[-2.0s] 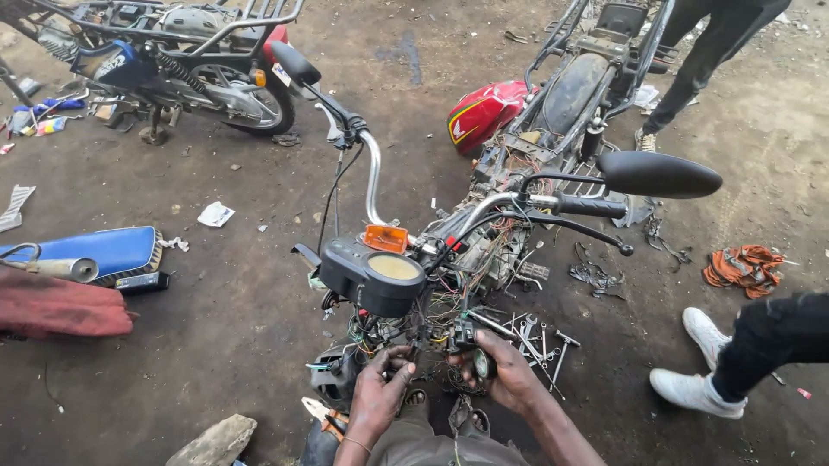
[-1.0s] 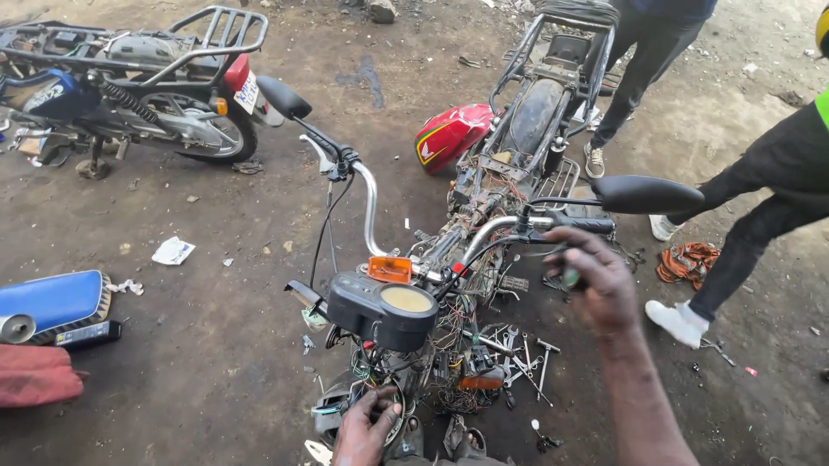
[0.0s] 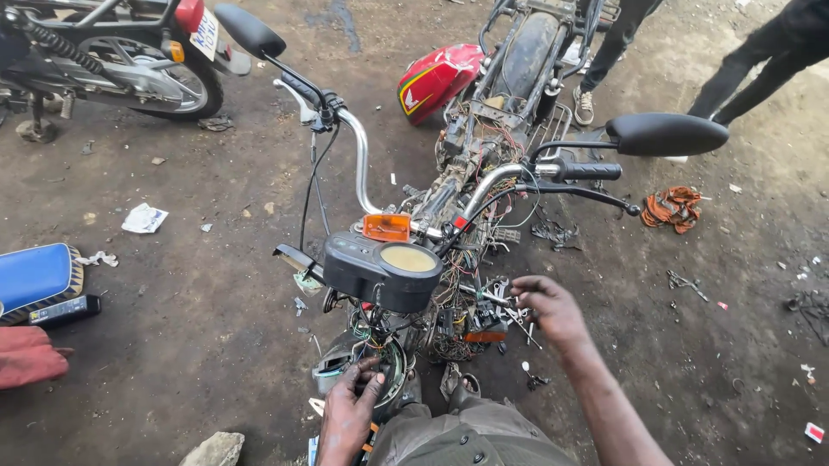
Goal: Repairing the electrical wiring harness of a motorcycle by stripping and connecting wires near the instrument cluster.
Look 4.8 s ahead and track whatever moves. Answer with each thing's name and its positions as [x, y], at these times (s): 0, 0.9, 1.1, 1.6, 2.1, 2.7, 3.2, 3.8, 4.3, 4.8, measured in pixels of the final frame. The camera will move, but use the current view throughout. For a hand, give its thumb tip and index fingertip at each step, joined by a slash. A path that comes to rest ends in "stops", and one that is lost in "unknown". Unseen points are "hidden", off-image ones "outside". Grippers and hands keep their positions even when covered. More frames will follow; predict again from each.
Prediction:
black tape roll with green core: [618, 268] [518, 341] hidden hidden hidden hidden hidden hidden hidden hidden
left hand: [378, 376]/[378, 361] [365, 392]/[365, 377] [358, 391]/[358, 375] [328, 386]/[322, 376] [330, 358]/[333, 369] [326, 349]/[347, 361] [335, 348]/[346, 355] [313, 360]/[319, 354] [370, 350]/[377, 343] [297, 277]/[304, 283]
right hand: [524, 297]/[515, 283] [504, 314]/[504, 299] [502, 322]/[505, 301] [514, 380]/[521, 370] [558, 453]/[555, 452] [541, 431]/[543, 438] [537, 419]/[541, 426] [540, 429]/[540, 434] [535, 426]/[538, 433] [542, 447]/[543, 457]

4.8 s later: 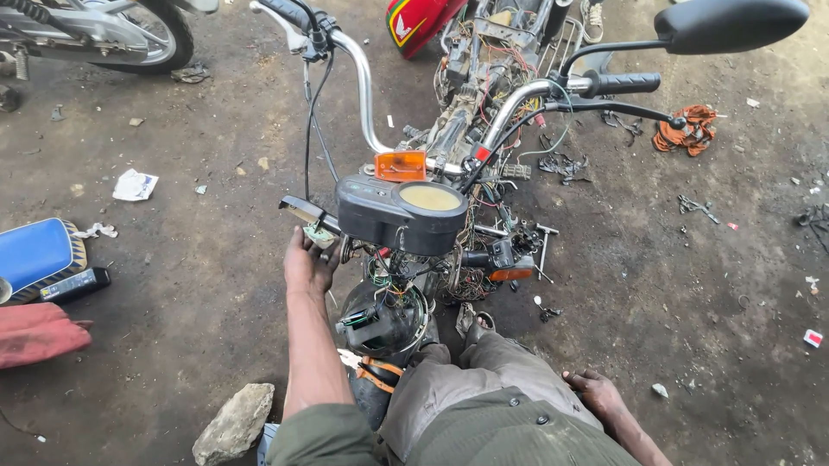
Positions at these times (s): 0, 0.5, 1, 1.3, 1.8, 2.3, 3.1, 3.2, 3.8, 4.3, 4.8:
black tape roll with green core: hidden [577, 297] [475, 172] hidden hidden hidden hidden hidden [345, 225] stops
orange-handled pliers: [368, 368] [368, 368] [368, 368] [368, 368] [368, 368] [315, 341] [284, 292] stops
green circuit board with silver reflector: [319, 236] [318, 229] [318, 229] [318, 229] [318, 229] [318, 229] [318, 229] [318, 229] [292, 221] [294, 227] [309, 252]
motorcycle handlebar with instrument cluster: [402, 212] [402, 212] [402, 212] [398, 214] [403, 214] [400, 203] [408, 231] [408, 232] [391, 214] [387, 207] [419, 217]
left hand: [301, 230]/[309, 236] [301, 252]/[312, 258] [324, 390]/[327, 387] [362, 413]/[366, 409] [363, 425]/[364, 422] [272, 327]/[281, 327] [285, 232]/[291, 233] [291, 227]/[297, 229] [285, 217]/[284, 209] [280, 219]/[284, 214] [285, 249]/[299, 239]
right hand: [563, 374]/[564, 383] [558, 311]/[576, 277] [477, 181]/[475, 151] [448, 177]/[443, 173] [387, 163]/[404, 171] [361, 170]/[379, 172] [387, 157]/[393, 168] [383, 157]/[391, 170] [373, 117]/[376, 114] [394, 125]/[389, 147] [409, 173]/[413, 181]

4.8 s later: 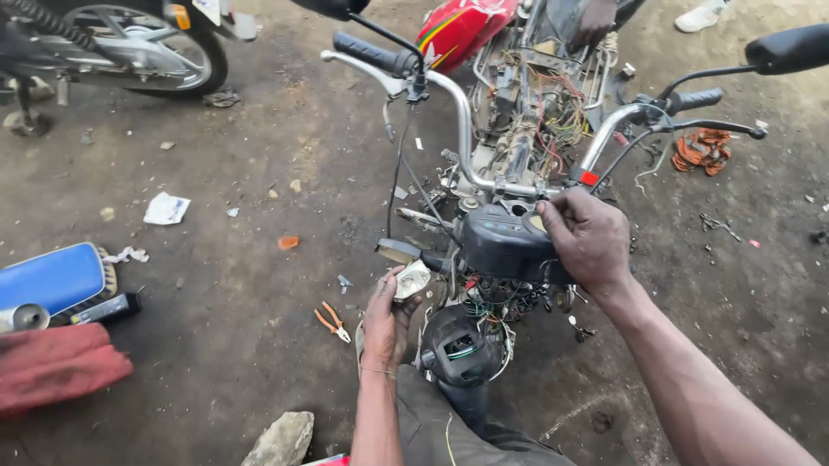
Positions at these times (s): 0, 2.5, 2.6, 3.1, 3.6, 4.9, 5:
orange turn signal lens: [289, 242] [324, 304] [323, 300] [334, 267] [333, 245] [319, 224] [317, 221]
green circuit board with silver reflector: [411, 280] [328, 280] [328, 280] [328, 280] [342, 220] stops
motorcycle handlebar with instrument cluster: [521, 243] hidden [436, 292] [407, 208] stops
left hand: [394, 277]/[402, 267] [340, 318]/[343, 311] [332, 308]/[333, 303] [334, 282]/[331, 276] [326, 221]/[334, 209] [334, 210]/[332, 226] [332, 208]/[324, 223]

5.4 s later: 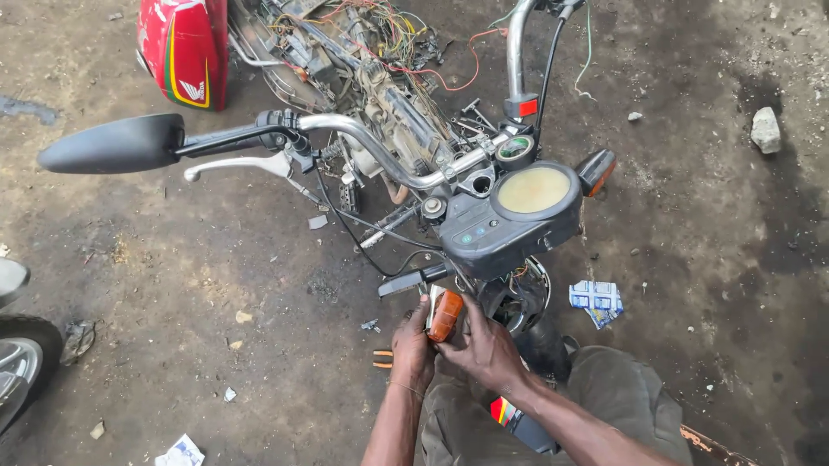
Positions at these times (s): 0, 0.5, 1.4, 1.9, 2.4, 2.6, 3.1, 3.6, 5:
orange turn signal lens: [446, 315] [442, 312] [427, 315] [421, 318] [414, 321] [417, 321] [428, 327] [416, 327] hidden
green circuit board with silver reflector: [434, 303] [429, 308] [416, 302] [409, 311] stops
left hand: [426, 295]/[430, 306] [425, 300]/[432, 309] [421, 313]/[404, 305] [412, 321]/[408, 293] [418, 324]/[402, 299] [418, 322]/[401, 308] [413, 326]/[402, 314] [417, 325]/[401, 301] [415, 321]/[402, 299]
right hand: [441, 345]/[456, 291] [437, 345]/[452, 292] [486, 373]/[475, 349] [473, 343]/[461, 330] [450, 332]/[441, 310] [454, 338]/[454, 327] [446, 318]/[447, 310] [436, 311]/[434, 305] [433, 306]/[432, 305]

